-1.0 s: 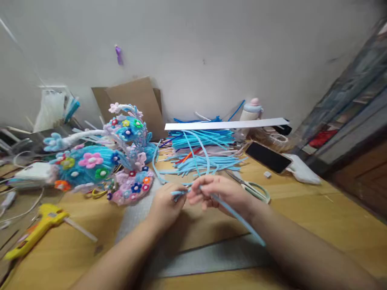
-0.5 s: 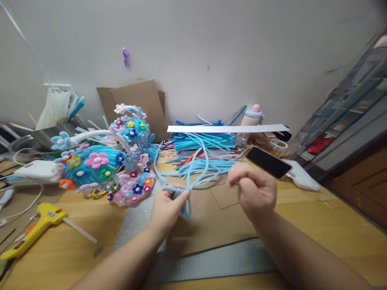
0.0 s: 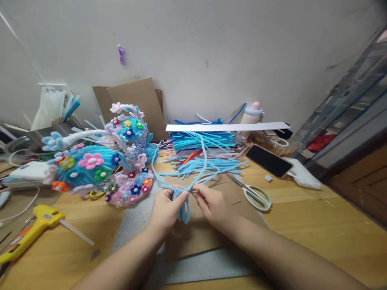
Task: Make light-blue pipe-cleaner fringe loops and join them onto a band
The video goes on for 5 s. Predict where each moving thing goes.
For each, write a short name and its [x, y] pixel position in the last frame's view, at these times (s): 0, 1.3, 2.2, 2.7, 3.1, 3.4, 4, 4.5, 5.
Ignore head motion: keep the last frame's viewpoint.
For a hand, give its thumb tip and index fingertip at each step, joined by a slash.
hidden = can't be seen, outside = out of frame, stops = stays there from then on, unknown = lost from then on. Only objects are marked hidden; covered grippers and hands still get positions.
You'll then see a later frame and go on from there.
light-blue pipe-cleaner band with fringe loops: [184, 204] [186, 205] [188, 209] [186, 207] [187, 196] [187, 195] [183, 198] [185, 199] [187, 207]
left hand: [188, 192]/[186, 191] [188, 193]/[187, 192] [195, 196]/[193, 195] [190, 196]/[189, 195] [184, 196]/[186, 194] [183, 198]/[187, 195] [185, 194]/[185, 195] [188, 199]/[191, 198] [190, 194]/[189, 194]
right hand: [197, 195]/[190, 194] [192, 200]/[193, 202] [196, 192]/[198, 193] [197, 192]/[197, 197] [198, 194]/[194, 194] [194, 194]/[188, 201] [200, 176]/[202, 147] [191, 196]/[191, 196] [191, 195]/[192, 192]

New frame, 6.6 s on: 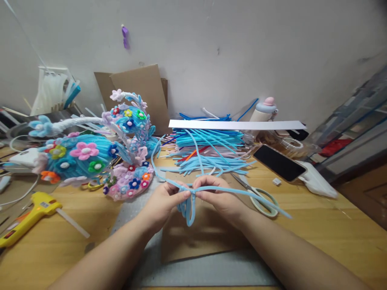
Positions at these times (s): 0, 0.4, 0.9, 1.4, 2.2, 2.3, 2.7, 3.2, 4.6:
light-blue pipe-cleaner band with fringe loops: [189, 205] [190, 206] [189, 207] [188, 209] [184, 227] [184, 222] [183, 215] [191, 226] [187, 216]
left hand: [191, 193]/[190, 191] [194, 194]/[189, 192] [194, 194]/[190, 192] [192, 195]/[189, 194] [198, 215]/[193, 214] [197, 207]/[192, 207] [193, 196]/[190, 199] [202, 213]/[199, 212] [197, 198]/[192, 197]
right hand: [196, 193]/[196, 190] [194, 194]/[198, 194] [196, 195]/[195, 197] [196, 198]/[194, 200] [198, 201]/[192, 202] [200, 193]/[196, 188] [192, 197]/[195, 196] [207, 168]/[200, 169] [184, 103]/[185, 97]

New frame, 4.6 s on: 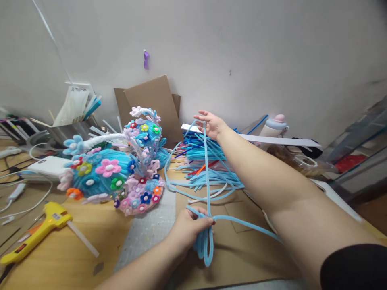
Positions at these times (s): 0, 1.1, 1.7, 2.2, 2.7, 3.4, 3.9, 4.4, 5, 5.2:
light-blue pipe-cleaner band with fringe loops: [205, 238] [205, 272] [191, 230] [223, 241] [224, 220] [220, 217] [216, 229] [213, 223] [213, 229] [213, 227]
left hand: [216, 218]/[208, 216] [219, 265]/[219, 261] [202, 217]/[200, 219] [224, 233]/[228, 235] [214, 216]/[225, 209] [218, 209]/[216, 208] [221, 206]/[216, 210] [201, 181]/[214, 195] [213, 206]/[205, 211] [210, 204]/[203, 209]

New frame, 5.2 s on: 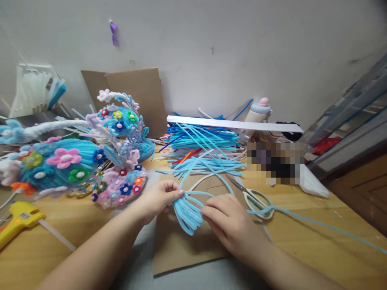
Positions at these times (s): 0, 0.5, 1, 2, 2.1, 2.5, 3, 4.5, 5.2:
light-blue pipe-cleaner band with fringe loops: [188, 213] [193, 219] [194, 216] [195, 219] [194, 219] [192, 214] [194, 216] [193, 210] [194, 211]
left hand: [186, 191]/[181, 196] [190, 202]/[179, 211] [185, 196]/[183, 210] [186, 200]/[185, 211] [186, 200]/[185, 211] [187, 201]/[183, 208] [189, 201]/[184, 205] [185, 195]/[182, 202] [188, 197]/[184, 207]
right hand: [210, 217]/[202, 217] [210, 218]/[202, 214] [205, 208]/[212, 216] [213, 213]/[206, 213] [212, 218]/[204, 216] [205, 219]/[208, 225] [203, 219]/[211, 226] [204, 218]/[203, 212] [205, 216]/[204, 219]

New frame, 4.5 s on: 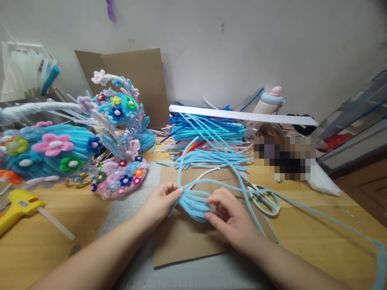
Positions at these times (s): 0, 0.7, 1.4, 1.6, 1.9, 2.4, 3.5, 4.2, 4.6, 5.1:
light-blue pipe-cleaner band with fringe loops: [195, 205] [196, 205] [195, 207] [194, 207] [194, 206] [193, 204] [192, 199] [193, 198] stops
right hand: [207, 214]/[206, 207] [208, 211]/[207, 214] [206, 211]/[207, 219] [207, 208]/[210, 219] [206, 206]/[209, 218] [210, 215]/[201, 215] [203, 222]/[203, 215] [197, 220]/[202, 223] [198, 215]/[205, 220] [198, 213]/[196, 214]

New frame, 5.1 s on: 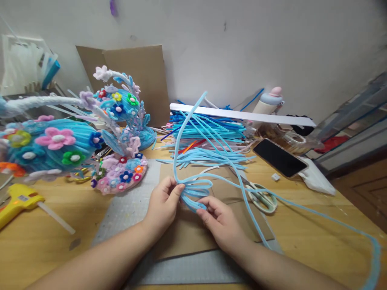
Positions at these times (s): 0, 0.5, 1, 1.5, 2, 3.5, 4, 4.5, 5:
right hand: [198, 209]/[195, 210] [198, 212]/[196, 215] [197, 210]/[204, 219] [201, 207]/[203, 218] [200, 206]/[204, 220] [203, 208]/[196, 203] [198, 207]/[200, 212] [197, 205]/[202, 207] [198, 205]/[205, 206]

